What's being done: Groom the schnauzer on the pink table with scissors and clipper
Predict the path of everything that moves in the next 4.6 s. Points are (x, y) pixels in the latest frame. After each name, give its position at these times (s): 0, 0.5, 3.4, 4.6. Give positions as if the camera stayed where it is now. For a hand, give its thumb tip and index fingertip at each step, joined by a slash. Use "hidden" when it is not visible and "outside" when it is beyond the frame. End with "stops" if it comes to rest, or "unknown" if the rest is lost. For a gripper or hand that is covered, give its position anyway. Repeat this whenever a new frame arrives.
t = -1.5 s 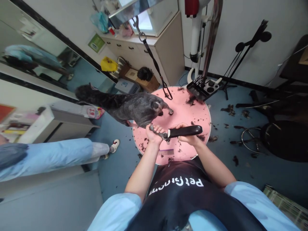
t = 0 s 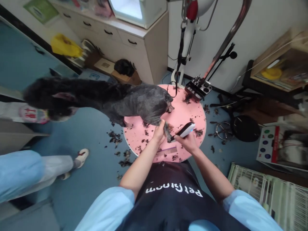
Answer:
white and black electric clipper: (184, 131) (178, 131) (200, 110) (175, 105)
dark grey schnauzer: (120, 101) (88, 107) (144, 89) (153, 98)
left hand: (164, 117)/(168, 124) (169, 119)/(171, 121) (167, 94)/(166, 98) (188, 122)/(178, 119)
right hand: (174, 135)/(177, 135) (167, 138)/(171, 139) (198, 111)/(196, 113) (179, 118)/(178, 111)

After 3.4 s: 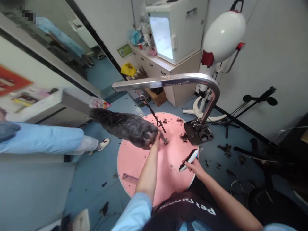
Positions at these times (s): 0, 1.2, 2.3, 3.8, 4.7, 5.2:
white and black electric clipper: (189, 160) (148, 150) (159, 152) (154, 166) (163, 159) outside
dark grey schnauzer: (128, 126) (105, 148) (110, 147) (106, 158) (109, 144) (101, 146)
left hand: (161, 129)/(161, 131) (164, 169)/(158, 159) (158, 174)/(154, 169) (168, 175)/(165, 175) (163, 173)/(161, 177) unknown
right hand: (183, 161)/(184, 160) (145, 165)/(149, 157) (154, 156)/(159, 154) (152, 178)/(154, 166) (159, 167)/(163, 163) outside

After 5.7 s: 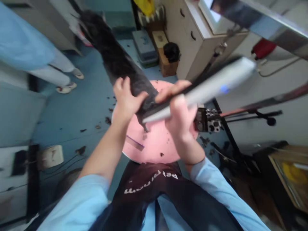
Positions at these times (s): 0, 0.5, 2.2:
white and black electric clipper: (145, 115) (126, 66) (143, 77)
left hand: (145, 94)/(128, 80) (148, 104)/(125, 89) (130, 86)/(121, 82)

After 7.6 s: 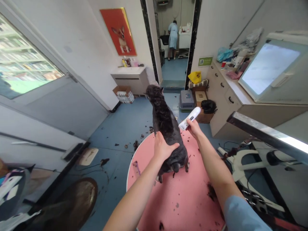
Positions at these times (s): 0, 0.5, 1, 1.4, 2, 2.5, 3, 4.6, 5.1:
white and black electric clipper: (190, 119) (151, 100) (151, 109) (151, 112) (150, 115) (152, 114) (153, 120) (189, 178) (164, 183)
left hand: (176, 143)/(162, 130) (181, 149)/(166, 135) (181, 149)/(166, 135) (181, 149)/(166, 134) (181, 150)/(165, 135) (180, 150)/(165, 136) (180, 150)/(164, 137) (156, 155)/(163, 151) unknown
right hand: (184, 120)/(185, 121) (150, 107)/(152, 104) (150, 113)/(153, 109) (151, 118)/(153, 115) (151, 120)/(153, 117) (152, 120)/(154, 117) (153, 125)/(155, 121) (186, 182)/(187, 175) unknown

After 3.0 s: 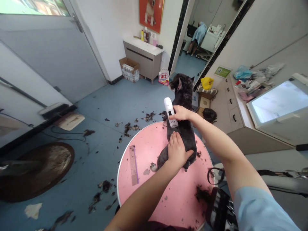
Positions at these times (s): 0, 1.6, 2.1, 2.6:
white and black electric clipper: (170, 112) (195, 180) (164, 176) (140, 174)
left hand: (189, 151)/(177, 132) (175, 150)/(180, 147) unknown
right hand: (169, 117)/(171, 114) (192, 182)/(191, 175) unknown

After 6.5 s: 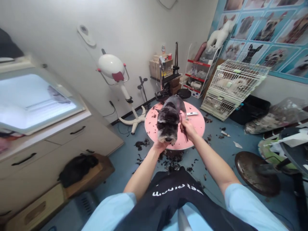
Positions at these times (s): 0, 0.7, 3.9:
metal grooming comb: (183, 126) (181, 144) (213, 146)
dark grey schnauzer: (171, 114) (173, 114) (163, 120)
left hand: (167, 135)/(167, 133) (172, 131)/(170, 131) (149, 143)/(149, 140)
right hand: (182, 118)/(182, 124) (184, 150)/(183, 141) (213, 155)/(211, 156)

